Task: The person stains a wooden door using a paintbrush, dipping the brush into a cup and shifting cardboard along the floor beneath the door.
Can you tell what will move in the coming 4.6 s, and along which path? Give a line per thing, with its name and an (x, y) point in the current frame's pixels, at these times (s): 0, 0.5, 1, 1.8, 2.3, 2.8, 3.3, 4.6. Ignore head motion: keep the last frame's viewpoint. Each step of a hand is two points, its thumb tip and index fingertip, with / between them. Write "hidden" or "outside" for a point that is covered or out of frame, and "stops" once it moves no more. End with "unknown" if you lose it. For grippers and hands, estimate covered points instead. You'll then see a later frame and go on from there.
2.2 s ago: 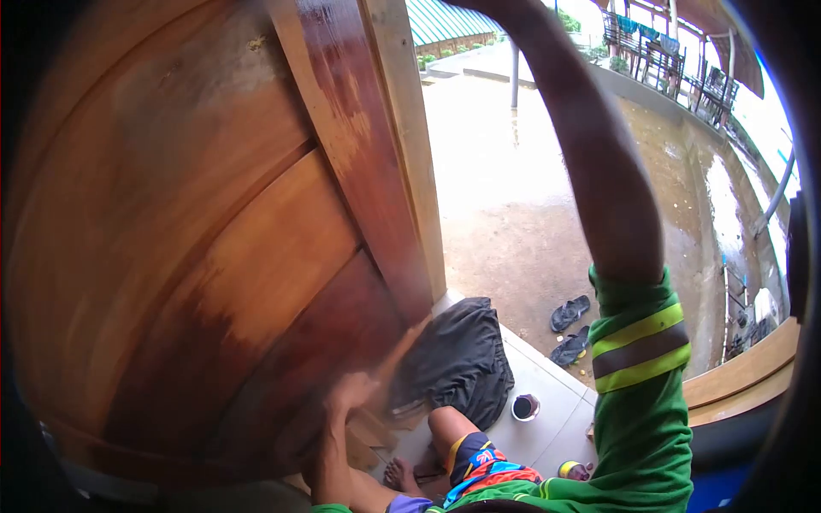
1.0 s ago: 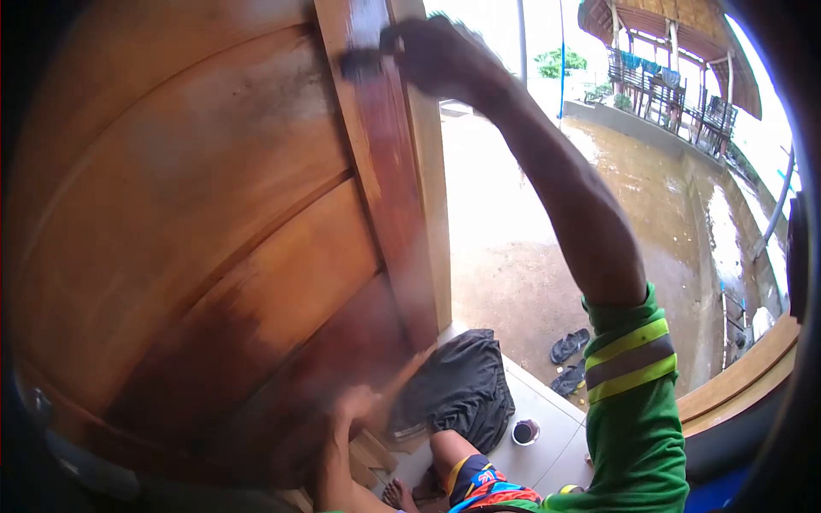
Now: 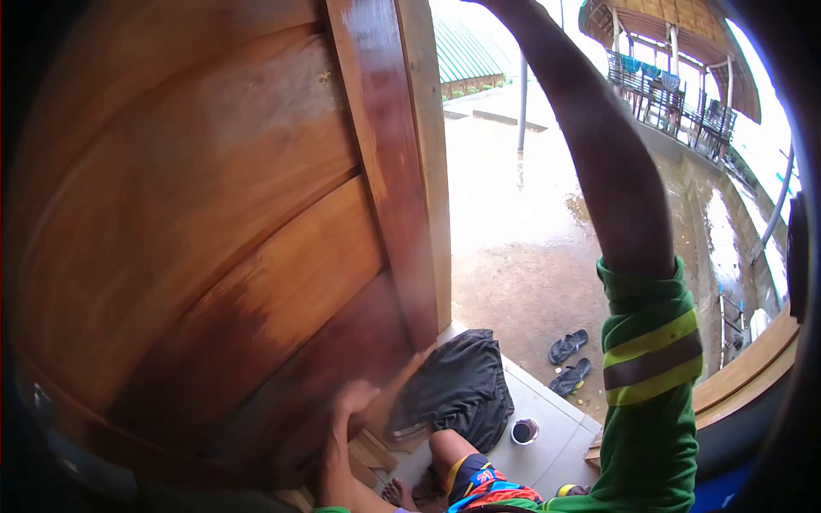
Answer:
paintbrush with yellow handle: (425, 168) (441, 228) (424, 195) (435, 208) (442, 216) (412, 239) (375, 193) hidden

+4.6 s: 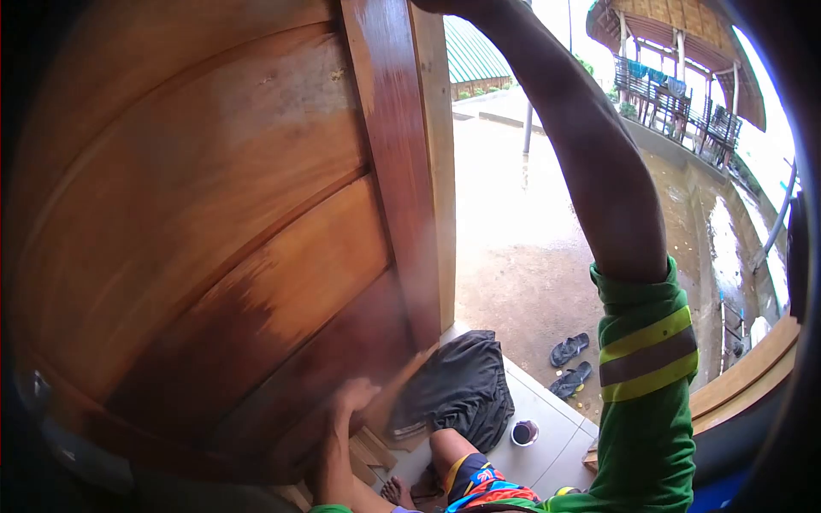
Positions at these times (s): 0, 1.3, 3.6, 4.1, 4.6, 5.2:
paintbrush with yellow handle: hidden hidden hidden (370, 19) (389, 89) (410, 177)
right hand: outside outside outside (409, 23)/(393, 23) outside (437, 200)/(418, 188)

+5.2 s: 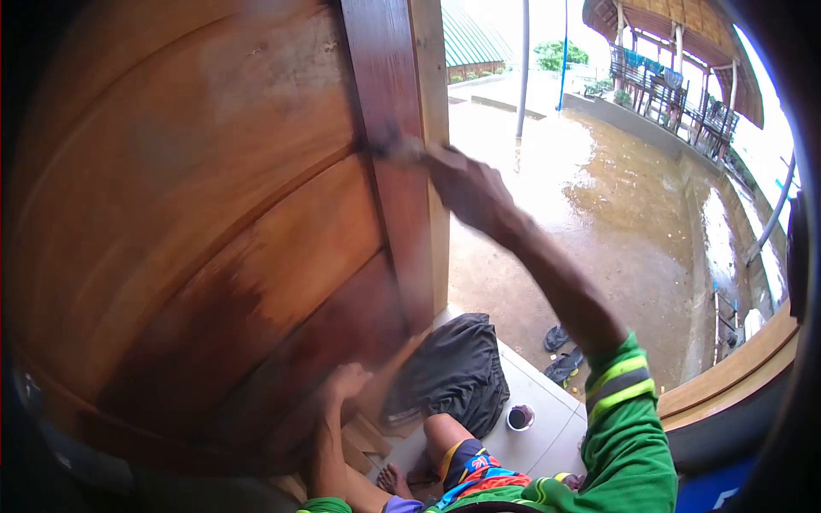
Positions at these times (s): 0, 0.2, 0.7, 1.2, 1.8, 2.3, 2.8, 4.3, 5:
paintbrush with yellow handle: (405, 151) (435, 106) (439, 241) (432, 216) (418, 174) (420, 221) (442, 308) (543, 397) (570, 409)
white cup of dark stain: (520, 418) (520, 418) (520, 418) (520, 418) (520, 418) (520, 418) hidden (518, 417) (544, 424)
dark gray cloth with striped cuffs: (453, 372) (453, 372) (453, 372) (453, 372) (453, 372) (453, 372) (453, 372) (453, 382) (480, 393)
left hand: (373, 374)/(362, 376) (371, 377)/(360, 379) (372, 376)/(361, 379) (367, 379)/(357, 381) (368, 383)/(357, 386) (369, 377)/(359, 381) (373, 384)/(364, 387) (400, 422)/(387, 399) (494, 438)/(499, 434)
right hand: (434, 175)/(414, 163) (458, 128)/(459, 119) (463, 259)/(446, 246) (470, 73)/(452, 55) (438, 212)/(432, 193) (442, 239)/(428, 224) (452, 325)/(450, 313) (534, 410)/(539, 409) (559, 422)/(563, 425)

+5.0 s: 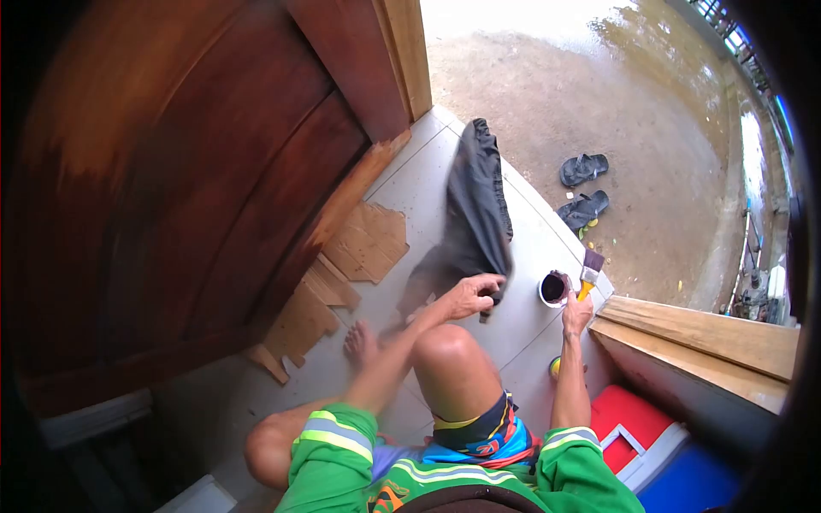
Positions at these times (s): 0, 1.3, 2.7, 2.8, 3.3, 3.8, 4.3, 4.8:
paintbrush with yellow handle: (589, 276) (641, 303) (522, 183) (520, 183) (525, 182) (492, 199) (495, 202) (503, 214)
white cup of dark stain: (554, 289) (594, 309) (490, 208) stops
dark gray cloth with striped cuffs: (472, 231) (492, 286) stops
torn brown cardboard sheet: (327, 282) (327, 278) (369, 253) (370, 247) (374, 233) stops
left hand: (487, 303)/(495, 297) (360, 289)/(351, 276) (316, 323)/(288, 330) (321, 318)/(294, 323) (334, 316)/(301, 301) (385, 257)/(383, 220) (377, 249)/(368, 253) (371, 254)/(364, 255)
right hand: (573, 290)/(576, 294) (616, 315)/(619, 321) (509, 203)/(517, 208) (506, 202)/(514, 206) (514, 196)/(524, 202) (509, 202)/(514, 202) (511, 211)/(514, 204) (510, 237)/(518, 232)

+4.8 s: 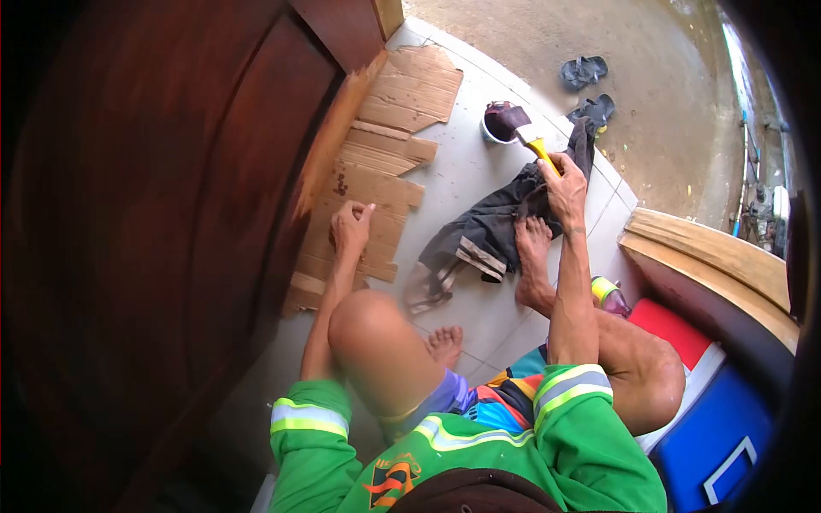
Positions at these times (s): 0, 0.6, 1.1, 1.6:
paintbrush with yellow handle: (529, 135) (397, 117) (375, 101) (380, 67)
left hand: (373, 207)/(364, 210) (350, 198)/(343, 166) (329, 136)/(318, 117) (338, 174)/(324, 150)
right hand: (543, 162)/(548, 154) (418, 144)/(412, 128) (387, 130)/(388, 115) (404, 79)/(392, 67)

